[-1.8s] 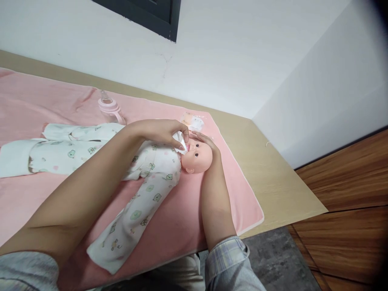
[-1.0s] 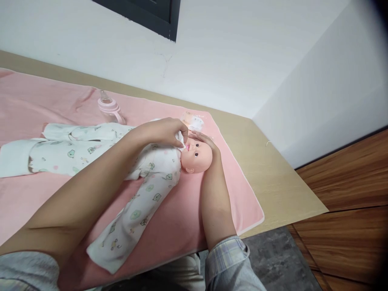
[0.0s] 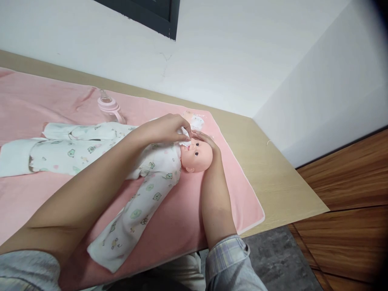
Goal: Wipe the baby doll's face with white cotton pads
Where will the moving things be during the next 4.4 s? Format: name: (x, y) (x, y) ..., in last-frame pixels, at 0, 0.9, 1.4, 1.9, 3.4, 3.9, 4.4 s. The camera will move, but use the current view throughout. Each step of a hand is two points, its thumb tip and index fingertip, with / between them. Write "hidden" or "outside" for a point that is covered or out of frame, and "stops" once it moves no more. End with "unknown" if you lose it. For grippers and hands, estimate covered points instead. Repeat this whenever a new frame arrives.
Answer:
white cotton pad: (185, 137) (185, 138) (182, 124) (180, 124) (192, 131) stops
pink baby bottle: (109, 107) (109, 107) (109, 107) (109, 107) (109, 107) (107, 107) (130, 87)
clear bottle cap: hidden hidden hidden hidden (209, 139) (210, 138) (219, 107)
left hand: (188, 140)/(190, 141) (188, 141)/(191, 137) (186, 131)/(189, 122) (183, 123)/(182, 117) (105, 95)/(88, 76) (124, 117)/(109, 104) (141, 96)/(133, 79)
right hand: (192, 138)/(190, 131) (192, 137)/(190, 133) (201, 127)/(196, 127) (195, 125)/(187, 125) (213, 128)/(212, 124) (206, 135)/(208, 131) (216, 109)/(223, 99)

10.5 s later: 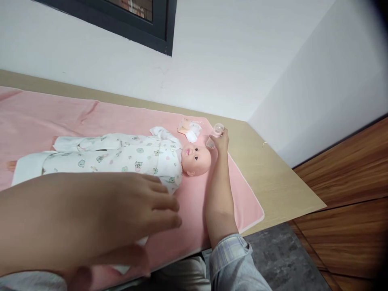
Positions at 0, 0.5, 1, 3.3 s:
pink baby bottle: (214, 137) (215, 118) (182, 105) (109, 120)
clear bottle cap: (218, 129) (224, 107) (189, 91) hidden
right hand: (210, 136)/(219, 128) (211, 115)/(226, 102) (169, 106)/(191, 87) unknown

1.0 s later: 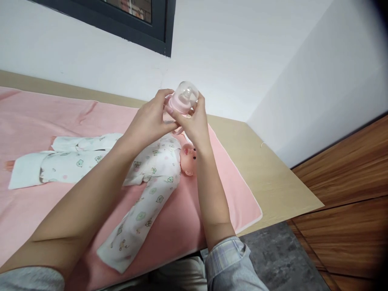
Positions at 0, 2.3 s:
pink baby bottle: (180, 106) (108, 120)
left hand: (180, 124)/(178, 95) (121, 125)/(97, 104)

